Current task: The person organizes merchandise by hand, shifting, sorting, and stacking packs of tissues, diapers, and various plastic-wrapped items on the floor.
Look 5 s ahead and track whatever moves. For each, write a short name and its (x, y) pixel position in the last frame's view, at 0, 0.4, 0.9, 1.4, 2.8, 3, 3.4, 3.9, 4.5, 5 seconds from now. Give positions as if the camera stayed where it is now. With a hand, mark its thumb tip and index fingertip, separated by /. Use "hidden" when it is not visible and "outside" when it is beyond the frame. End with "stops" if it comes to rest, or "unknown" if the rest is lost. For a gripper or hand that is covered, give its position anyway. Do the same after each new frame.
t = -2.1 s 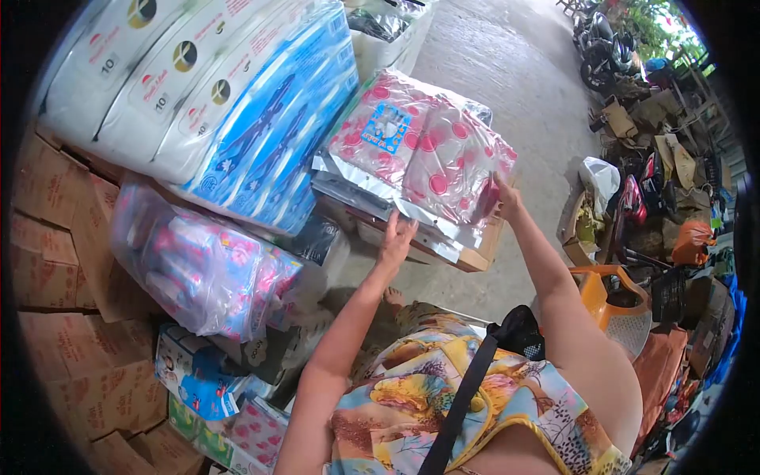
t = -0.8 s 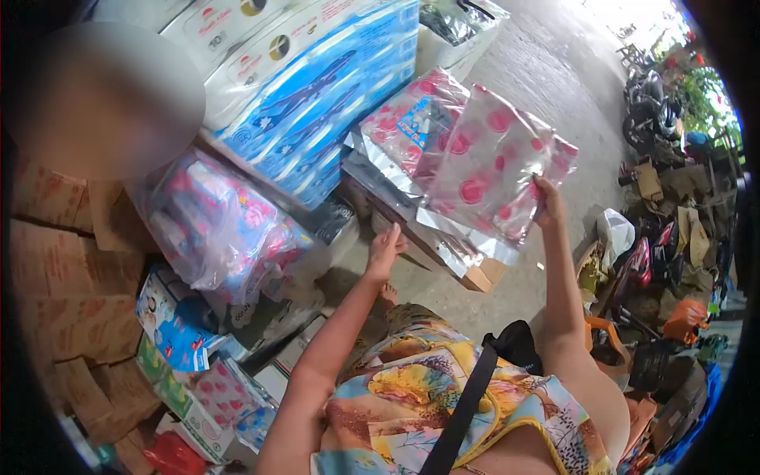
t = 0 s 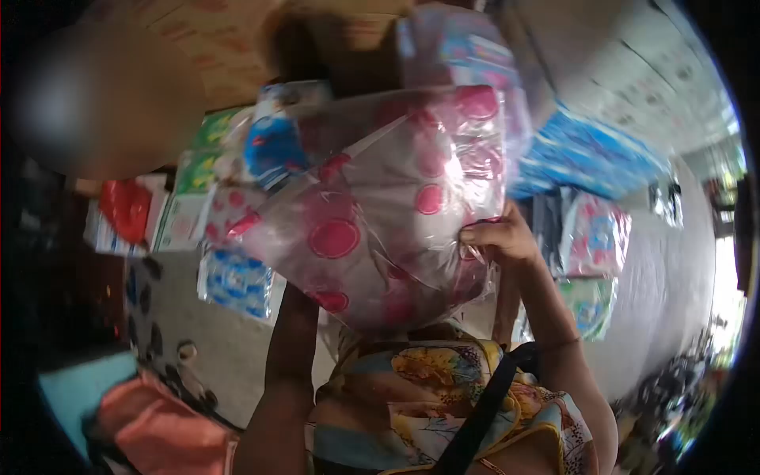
pink polka-dot plastic packs: (386, 208) (277, 254) (264, 250) (229, 280) stops
left hand: (309, 200)/(330, 186) (241, 283)/(247, 270) (267, 279)/(275, 278) (243, 301)/(251, 298) (249, 304)/(234, 294) (215, 283)/(208, 289) (350, 226)/(349, 217) (535, 243)/(529, 247) (572, 240)/(563, 243) (565, 226)/(563, 239)
right hand: (468, 236)/(462, 216) (303, 253)/(300, 225) (280, 243)/(278, 226) (234, 267)/(226, 247) (264, 274)/(258, 264) (267, 265)/(267, 252) (366, 260)/(369, 252) (594, 267)/(589, 265) (601, 258)/(596, 266) (608, 251)/(603, 244)

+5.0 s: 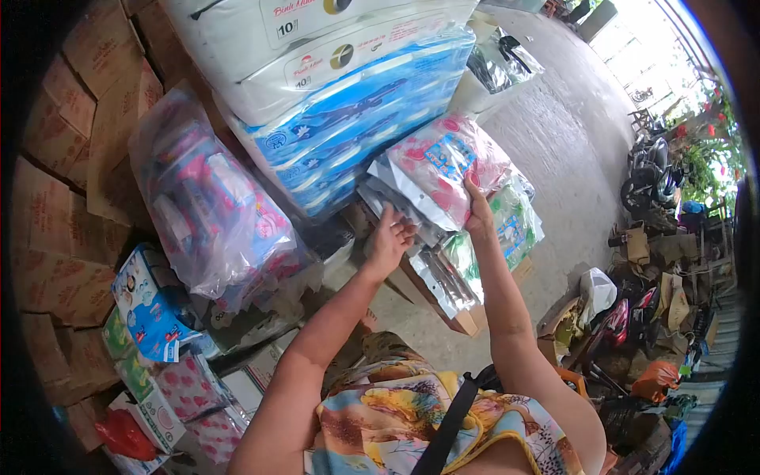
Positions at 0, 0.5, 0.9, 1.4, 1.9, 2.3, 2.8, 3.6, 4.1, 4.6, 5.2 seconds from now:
pink polka-dot packs with blue label: (442, 166) (472, 195) (400, 186) (190, 397) (186, 402) (177, 400) (178, 399) stops
green polka-dot plastic packs: (505, 235) (505, 235) (505, 235) (505, 235) (505, 235) (505, 235) (505, 235) (505, 235) (490, 243) stops
left hand: (392, 207)/(404, 216) (376, 259)/(390, 220) (257, 393)/(238, 274) (202, 426)/(205, 417) (185, 431)/(193, 425) (176, 419)/(183, 429) (184, 409)/(178, 424) (298, 337)/(293, 328) (442, 256)/(440, 242) (468, 245)/(461, 226) (461, 248)/(448, 223)
right hand: (467, 179)/(458, 175) (514, 226)/(504, 209) (491, 232)/(485, 193) (176, 406)/(174, 391) (180, 393)/(175, 384) (168, 393)/(151, 377) (186, 396)/(177, 385) (318, 319)/(319, 305) (519, 257)/(534, 260) (511, 257)/(505, 261) (516, 249)/(504, 248)

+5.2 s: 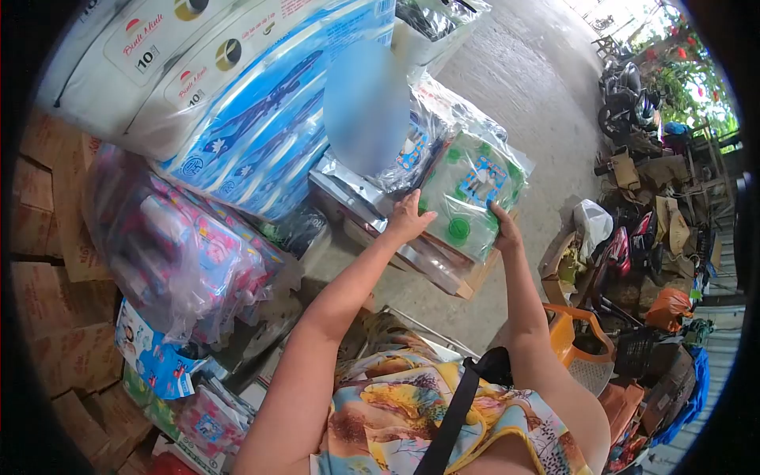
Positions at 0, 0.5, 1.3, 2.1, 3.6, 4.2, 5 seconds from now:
green polka-dot plastic packs: (469, 196) (496, 190) (207, 298) (250, 471) (238, 461) stops
left hand: (433, 215)/(414, 190) (436, 202)/(412, 182) (265, 459)/(173, 386) outside outside unknown
right hand: (495, 203)/(482, 203) (516, 210)/(509, 206) (400, 223)/(381, 181) (237, 466)/(232, 458) (245, 453)/(239, 449) outside/(234, 470) outside

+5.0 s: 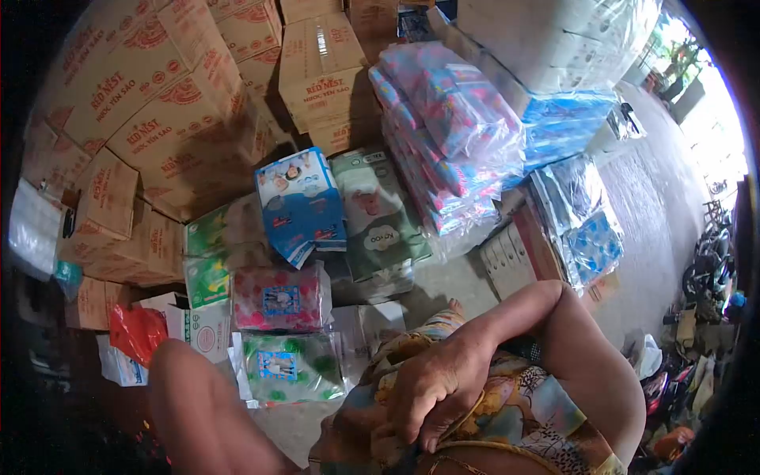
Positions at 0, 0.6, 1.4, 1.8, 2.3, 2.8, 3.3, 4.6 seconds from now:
navy polka-dot packs with blue label: (566, 194) (566, 194) (566, 194) (571, 188) (573, 185) (577, 187) (595, 182) (321, 311)
left hand: outside outside (541, 238)/(538, 224) (546, 221)/(541, 225) (558, 202)/(549, 208) (556, 208)/(557, 206) (572, 181)/(577, 188) (329, 346)/(331, 345)
right hand: (435, 446)/(418, 441) (451, 442)/(448, 426) (560, 208)/(556, 211) (594, 213)/(587, 223) (593, 205)/(581, 209) (595, 195)/(588, 194) (621, 222)/(614, 212) (332, 298)/(319, 287)

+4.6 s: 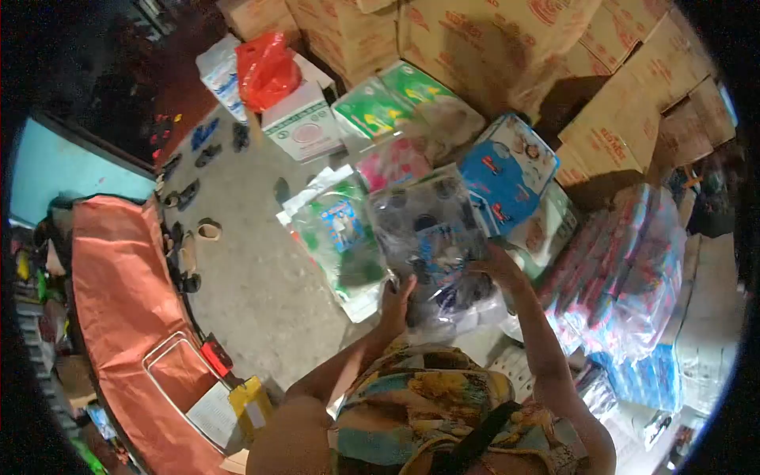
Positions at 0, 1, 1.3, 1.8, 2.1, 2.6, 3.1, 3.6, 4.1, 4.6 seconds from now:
navy polka-dot packs with blue label: (433, 249) (404, 182) (406, 183) (407, 185) (405, 183) (396, 186) stops
left hand: (412, 279)/(404, 275) (395, 203)/(372, 198) (386, 189)/(374, 164) (382, 192)/(374, 174) (389, 195)/(377, 173) (498, 310)/(503, 296) (522, 384)/(524, 372) (548, 389)/(542, 384) (545, 388)/(538, 387) (579, 379)/(567, 385)
right hand: (468, 264)/(467, 243) (412, 202)/(428, 171) (393, 235)/(401, 197) unknown

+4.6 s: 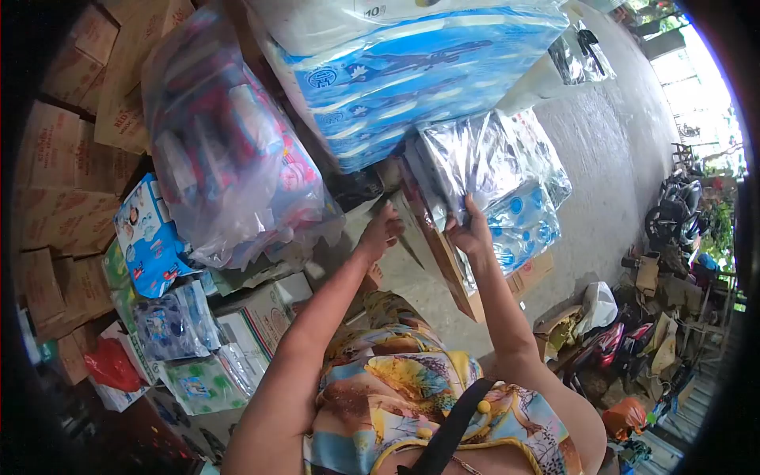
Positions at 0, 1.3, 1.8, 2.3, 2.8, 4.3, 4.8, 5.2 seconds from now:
navy polka-dot plastic packs: (473, 160) (438, 227) (153, 347) (174, 418) (180, 406) hidden hidden hidden
left hand: (389, 204)/(398, 215) (384, 314)/(382, 285) (213, 394)/(196, 376) (209, 423)/(209, 419) (202, 411)/(211, 405) (441, 261)/(439, 240) (466, 256)/(461, 227) (468, 258)/(459, 228)
right hand: (470, 195)/(461, 199) (447, 270)/(439, 243) (218, 319)/(203, 298) (189, 382)/(186, 373) (199, 380)/(180, 364) (530, 267)/(539, 272) (514, 260)/(508, 264) (517, 260)/(503, 253)

